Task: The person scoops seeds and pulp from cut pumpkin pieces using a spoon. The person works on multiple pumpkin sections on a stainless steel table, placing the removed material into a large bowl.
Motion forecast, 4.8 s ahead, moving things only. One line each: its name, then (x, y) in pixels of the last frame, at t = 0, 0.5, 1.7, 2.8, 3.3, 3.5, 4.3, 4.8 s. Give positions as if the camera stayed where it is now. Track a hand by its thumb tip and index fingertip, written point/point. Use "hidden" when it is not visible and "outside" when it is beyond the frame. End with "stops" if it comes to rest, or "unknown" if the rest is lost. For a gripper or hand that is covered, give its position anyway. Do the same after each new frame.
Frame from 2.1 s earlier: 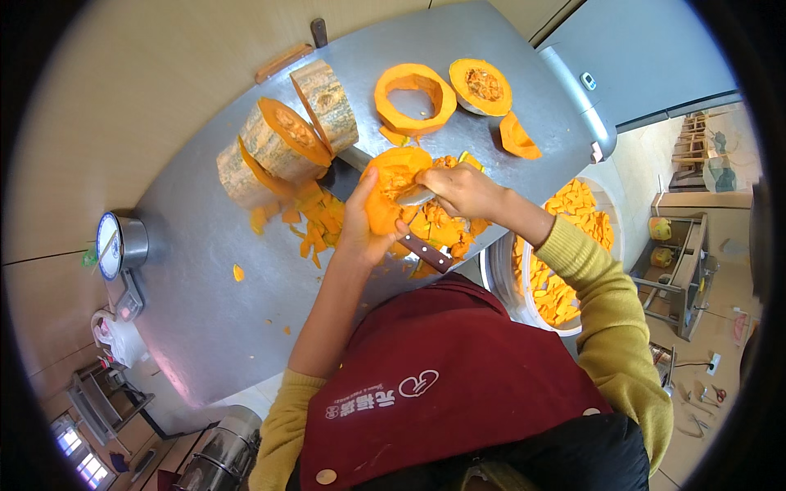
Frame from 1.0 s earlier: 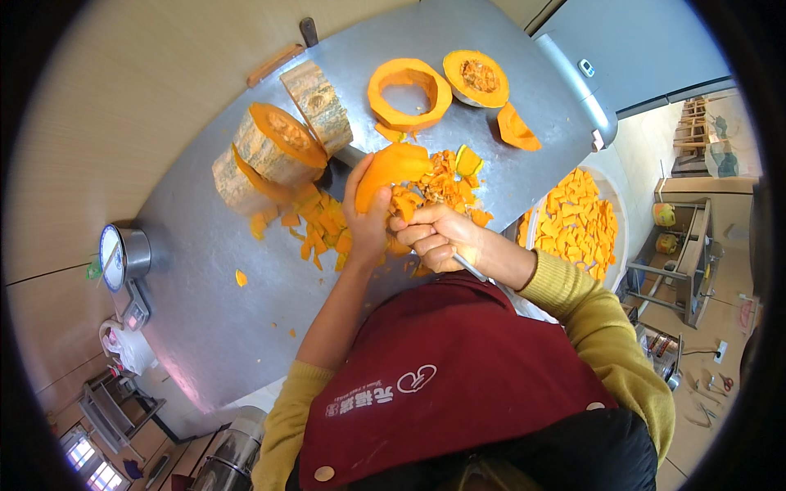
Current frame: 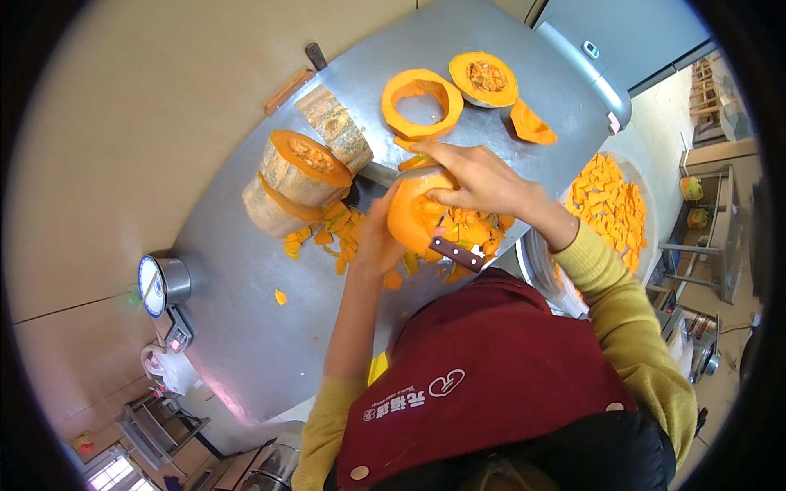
peeled curved pumpkin piece: (415, 211) (413, 187) (405, 187) (398, 185) (408, 191) (399, 186) (421, 189) (418, 186)
metal spoon: (420, 172) (441, 182) (444, 191) (419, 199) (428, 208) (434, 200) (429, 203) (454, 210)
left hand: (374, 192)/(417, 177) (388, 180)/(410, 166) (391, 175)/(394, 155) (391, 187)/(376, 165) (394, 176)/(408, 167) (379, 173)/(394, 166) (414, 176)/(413, 156) (403, 168)/(414, 158)
right hand: (433, 191)/(417, 148) (457, 193)/(462, 185) (449, 192)/(457, 185) (411, 209)/(420, 213) (442, 209)/(443, 207) (449, 195)/(453, 192) (451, 207)/(450, 201) (468, 198)/(467, 189)

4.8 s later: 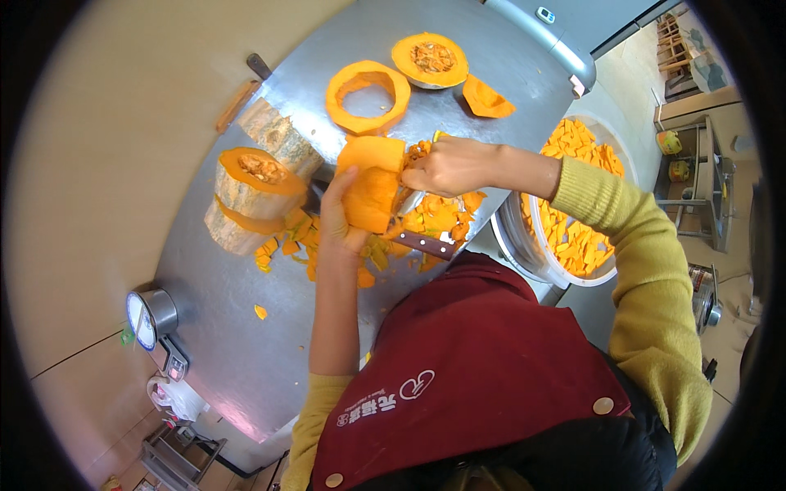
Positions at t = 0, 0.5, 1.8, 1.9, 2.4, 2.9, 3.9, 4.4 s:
peeled curved pumpkin piece: (370, 183) (366, 167) (378, 174) (378, 178) (380, 172) (410, 153) (523, 84) (488, 80)
metal spoon: (411, 201) (377, 181) (384, 191) (389, 196) (403, 177) (430, 184) (465, 164) (465, 164)
round pumpkin half with skin: (430, 60) (430, 60) (430, 60) (430, 60) (430, 60) (430, 60) (430, 60) (415, 71)
left hand: (351, 167)/(363, 155) (359, 161)/(342, 138) (351, 161)/(361, 140) (354, 162)/(370, 143) (354, 160)/(369, 146) (422, 157)/(405, 136) (523, 69)/(508, 60) (418, 87)/(407, 101)
right hand: (424, 187)/(422, 178) (392, 188)/(397, 182) (405, 201)/(407, 195) (414, 208)/(414, 200) (423, 186)/(425, 172) (430, 182)/(422, 182) (527, 95)/(519, 89) (496, 83)/(503, 73)

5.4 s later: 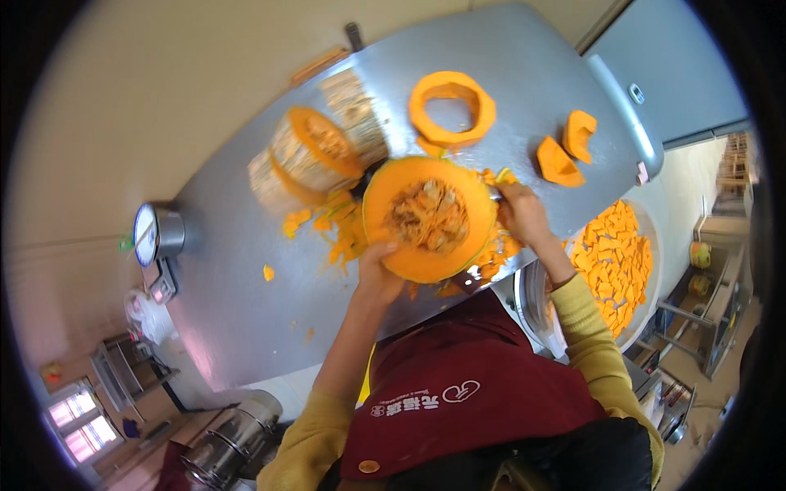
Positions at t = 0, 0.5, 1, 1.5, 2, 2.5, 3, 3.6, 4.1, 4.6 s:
metal spoon: (495, 194) (374, 235) (341, 241) (354, 241) (366, 240) (327, 258) (328, 227) (344, 232) (356, 236) (405, 287)
round pumpkin half with skin: (429, 218) (332, 274) (335, 260) (335, 255) (336, 257) (330, 248) (333, 248) (339, 245) (348, 253) (340, 253)
left hand: (391, 239)/(405, 216) (312, 278)/(306, 262) (326, 267)/(308, 239) (337, 268)/(307, 244) (312, 255)/(307, 240) (303, 237)/(306, 226) (305, 232)/(310, 222) (321, 229)/(321, 216) (330, 235)/(332, 220) (334, 247)/(319, 229)
right hand: (508, 205)/(501, 187) (397, 244)/(384, 229) (363, 235)/(346, 228) (378, 256)/(380, 245) (369, 249)/(373, 241) (348, 258)/(339, 245) (359, 230)/(359, 222) (349, 245)/(349, 237) (378, 235)/(377, 228) (367, 254)/(368, 263)

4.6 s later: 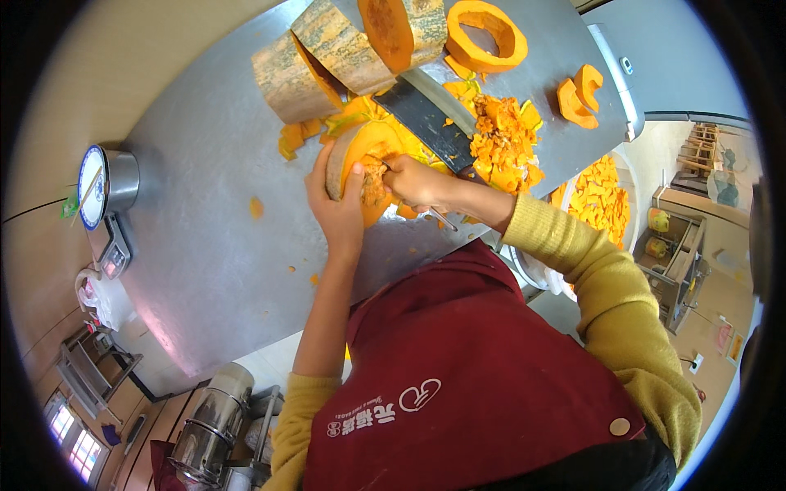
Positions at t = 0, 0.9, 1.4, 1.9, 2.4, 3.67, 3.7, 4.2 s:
metal spoon: (435, 214) (503, 80) (537, 151) (524, 159) (494, 57) (490, 111) stops
round pumpkin half with skin: (364, 172) (503, 79) (515, 63) (488, 72) (490, 64) (493, 80) (495, 78) (509, 72)
left hand: (357, 164)/(333, 144) (500, 62)/(477, 36) (514, 65)/(483, 33) (472, 57)/(446, 37) (480, 44)/(450, 29) (474, 46)/(471, 44) (478, 45)/(474, 43) (498, 46)/(484, 34)
right hand: (385, 177)/(385, 188) (518, 96)/(523, 91) (498, 102)/(507, 111) (482, 97)/(475, 103) (507, 81)/(506, 77) (507, 118)/(506, 110) (510, 116)/(510, 110) (514, 120)/(515, 109)

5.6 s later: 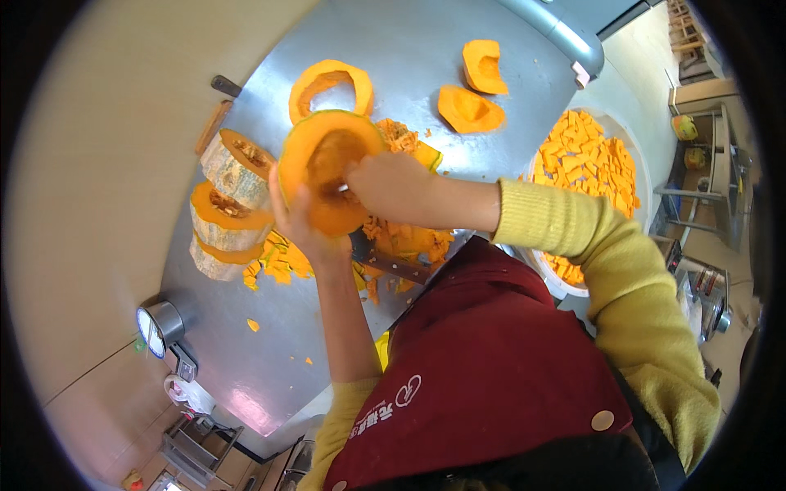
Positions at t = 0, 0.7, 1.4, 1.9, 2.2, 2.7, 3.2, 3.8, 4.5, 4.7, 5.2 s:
metal spoon: (343, 188) (304, 160) (306, 160) (319, 179) (337, 176) (319, 172) (323, 182) (342, 200) (342, 136) (353, 139) (353, 151)
round pumpkin half with skin: (332, 171) (311, 168) (315, 164) (315, 163) (310, 169) (314, 159) (322, 164) (319, 170) (330, 159) (322, 157) (320, 153)
left hand: (294, 183)/(279, 158) (256, 195)/(276, 158) (265, 184)/(282, 154) (269, 185)/(284, 148) (275, 179)/(273, 152) (282, 177)/(263, 151) (282, 177)/(267, 155) (287, 177)/(268, 163) (326, 179)/(289, 145) (325, 181)/(285, 147) (322, 182)/(280, 150)
right hand: (364, 191)/(369, 190) (337, 186)/(337, 179) (333, 175)/(329, 162) (339, 176)/(341, 168) (361, 177)/(362, 173) (341, 178)/(341, 168) (346, 187)/(347, 178) (367, 204)/(372, 201) (371, 154)/(372, 143) (375, 146)/(380, 137) (373, 160)/(375, 146)

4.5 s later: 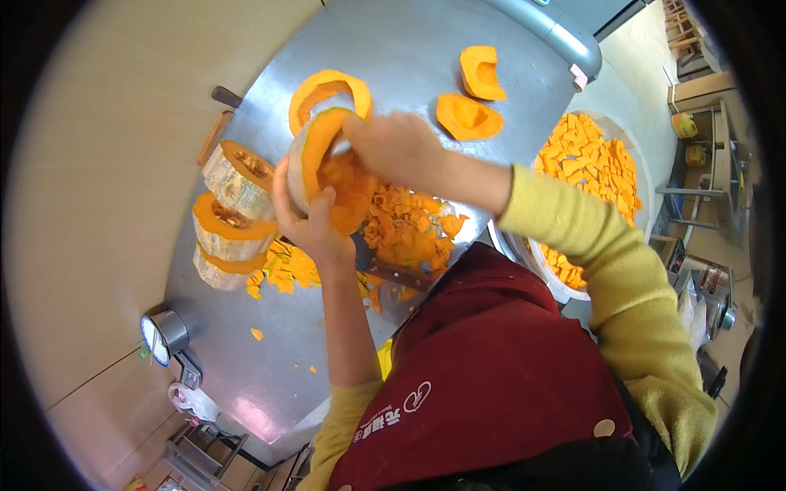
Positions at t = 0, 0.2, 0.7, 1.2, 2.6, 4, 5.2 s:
metal spoon: (341, 146) (352, 149) (353, 161) (354, 197) (322, 101) hidden (344, 204)
left hand: (326, 190)/(288, 156) (325, 191)/(285, 159) (322, 193)/(280, 161) (324, 184)/(286, 161) (298, 198)/(297, 178) (278, 186)/(281, 165) (306, 184)/(268, 170)
right hand: (370, 164)/(371, 153) (374, 156)/(379, 147) (372, 170)/(375, 156) (361, 197)/(359, 195) (340, 138)/(330, 107) (377, 197)/(372, 186) (369, 207)/(369, 203)

